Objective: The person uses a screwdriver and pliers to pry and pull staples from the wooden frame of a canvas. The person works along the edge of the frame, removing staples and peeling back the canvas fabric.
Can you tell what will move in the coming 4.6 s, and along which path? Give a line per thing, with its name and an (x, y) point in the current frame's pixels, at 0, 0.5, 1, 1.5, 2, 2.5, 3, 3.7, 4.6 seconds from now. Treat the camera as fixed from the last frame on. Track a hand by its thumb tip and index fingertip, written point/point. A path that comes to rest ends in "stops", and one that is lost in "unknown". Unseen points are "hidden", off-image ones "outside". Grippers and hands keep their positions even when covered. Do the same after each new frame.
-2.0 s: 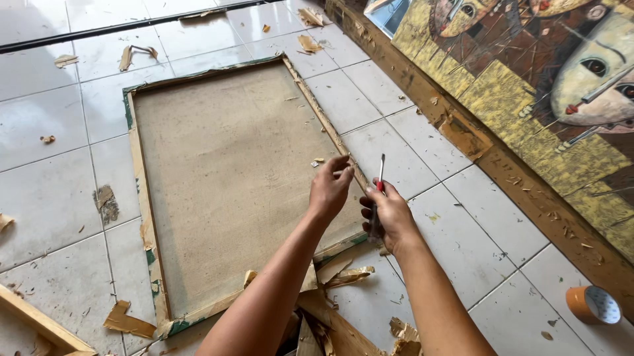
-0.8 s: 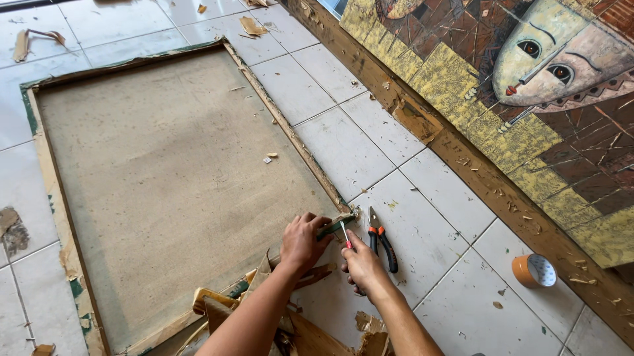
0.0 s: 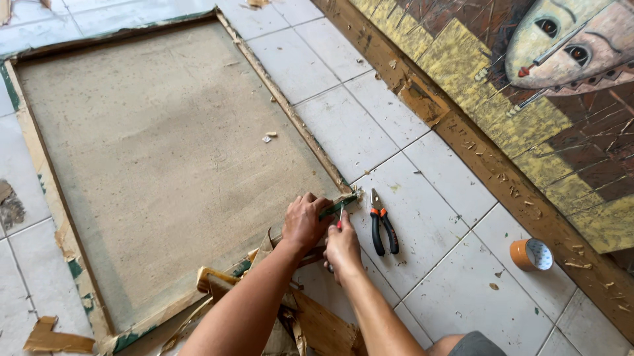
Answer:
red and black handled screwdriver: (338, 229) (337, 239) (344, 244) (340, 236) (335, 227) (328, 235) (322, 244) (328, 244) (330, 240)
canvas on wooden stretcher frame: (168, 163) (170, 162) (170, 169) (166, 169) (166, 169) (162, 176) stops
left hand: (330, 219)/(328, 206) (329, 219)/(328, 206) (321, 224)/(324, 198) (321, 221)/(315, 213) (319, 223)/(313, 215) stops
right hand: (334, 228)/(344, 215) (343, 220)/(334, 230) (343, 229)/(346, 217) (337, 234)/(336, 222) (332, 227)/(331, 221) stops

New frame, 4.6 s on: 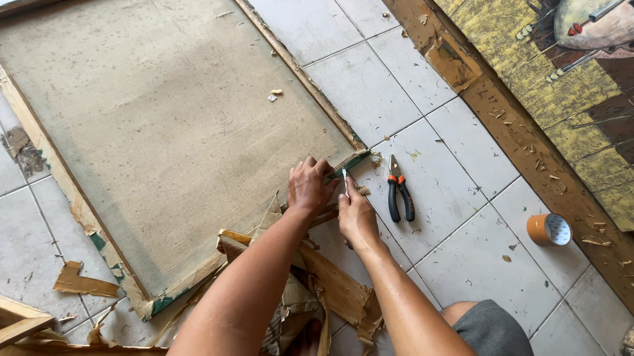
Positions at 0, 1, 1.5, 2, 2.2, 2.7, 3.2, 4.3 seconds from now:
red and black handled screwdriver: (348, 203) (343, 205) (349, 190) (347, 205) (343, 205) (338, 204) (342, 203) (350, 201)
right hand: (345, 197)/(347, 181) (339, 193)/(345, 179) (345, 183)/(349, 170) (342, 198)/(345, 183) (337, 198)/(343, 182) (337, 192)/(344, 181) (339, 192)/(344, 178) (346, 182)/(340, 178)

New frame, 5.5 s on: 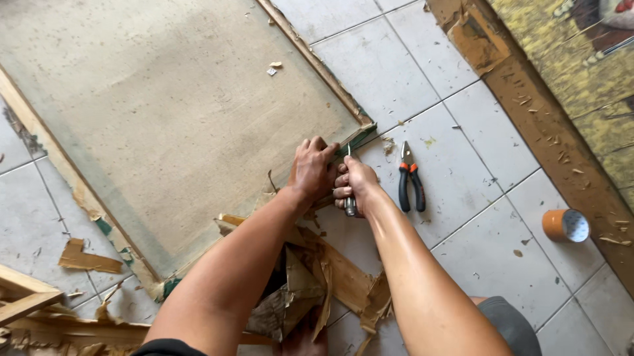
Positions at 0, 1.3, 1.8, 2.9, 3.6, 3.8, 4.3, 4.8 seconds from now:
red and black handled screwdriver: (350, 183) (347, 234) stops
orange and black pliers: (409, 176) (392, 155) (376, 155) (378, 157) (374, 165) (367, 177) (386, 154) (379, 153)
right hand: (347, 158)/(339, 167) (394, 163)/(393, 181) (380, 174)/(388, 165) (376, 171)/(388, 166) (367, 166)/(372, 185) (360, 157)/(371, 183) (382, 165)/(391, 163) (383, 163)/(390, 159)

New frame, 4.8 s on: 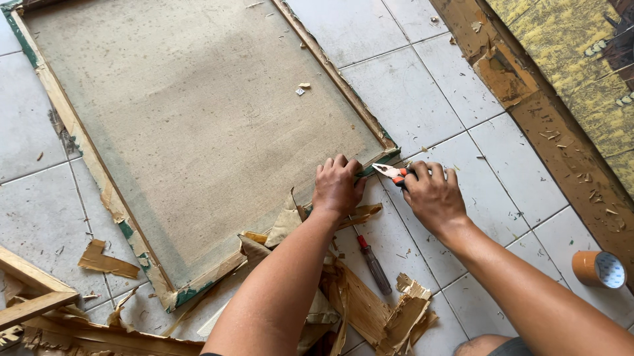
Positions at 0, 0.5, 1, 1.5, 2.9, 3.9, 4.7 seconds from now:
red and black handled screwdriver: (369, 258) (369, 258) (369, 258) (369, 258) (369, 258) (410, 189) (400, 177)
orange and black pliers: (403, 178) (405, 178) (402, 183) (412, 166) (440, 191) stops
canvas on wooden stretcher frame: (200, 126) (200, 125) (199, 126) (199, 126) (214, 117) (212, 111) (214, 111)
left hand: (364, 183)/(357, 172) (363, 182)/(356, 172) (362, 181)/(356, 173) (364, 182)/(356, 172) (351, 205)/(347, 158) (364, 179)/(356, 157) (365, 173)/(359, 160)
right hand: (407, 189)/(414, 185) (399, 184)/(409, 196) (404, 161)/(406, 190) (413, 181)/(422, 175) (426, 213)/(435, 195) (406, 194)/(401, 174) (400, 182)/(393, 170)

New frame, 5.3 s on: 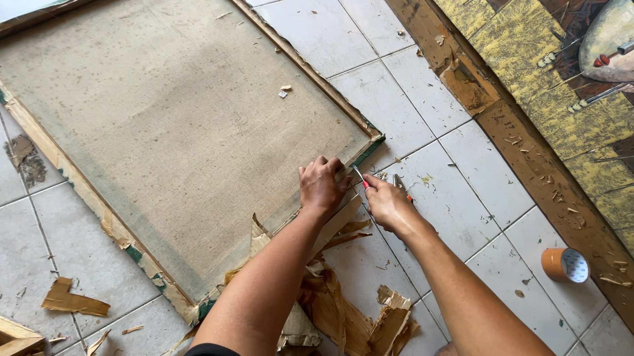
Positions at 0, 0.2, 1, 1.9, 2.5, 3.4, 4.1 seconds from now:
red and black handled screwdriver: (371, 191) (363, 187) (360, 204) (370, 204) (366, 240) hidden (368, 238)
left hand: (348, 180)/(339, 173) (345, 179)/(338, 173) (346, 182)/(339, 173) (329, 199)/(323, 184) (316, 215)/(309, 196) (318, 216)/(306, 198) (314, 212)/(314, 193)
right hand: (373, 195)/(366, 184) (362, 191)/(358, 184) (361, 186)/(357, 179) (363, 210)/(364, 200) (345, 201)/(345, 188) (331, 203)/(336, 181) (360, 228)/(368, 214)

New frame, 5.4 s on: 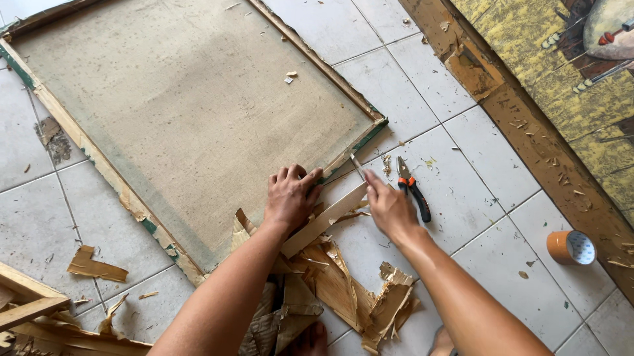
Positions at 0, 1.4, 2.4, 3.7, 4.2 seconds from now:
red and black handled screwdriver: (369, 183) (361, 185) (348, 186) (355, 184) (368, 228)
left hand: (320, 190)/(320, 171) (333, 179)/(326, 162) (331, 178)/(329, 165) (328, 176)/(326, 160) (327, 178)/(326, 160)
right hand: (370, 192)/(364, 174) (359, 192)/(360, 175) (345, 176)/(350, 171) (360, 171)/(357, 175) (402, 208)/(413, 196)

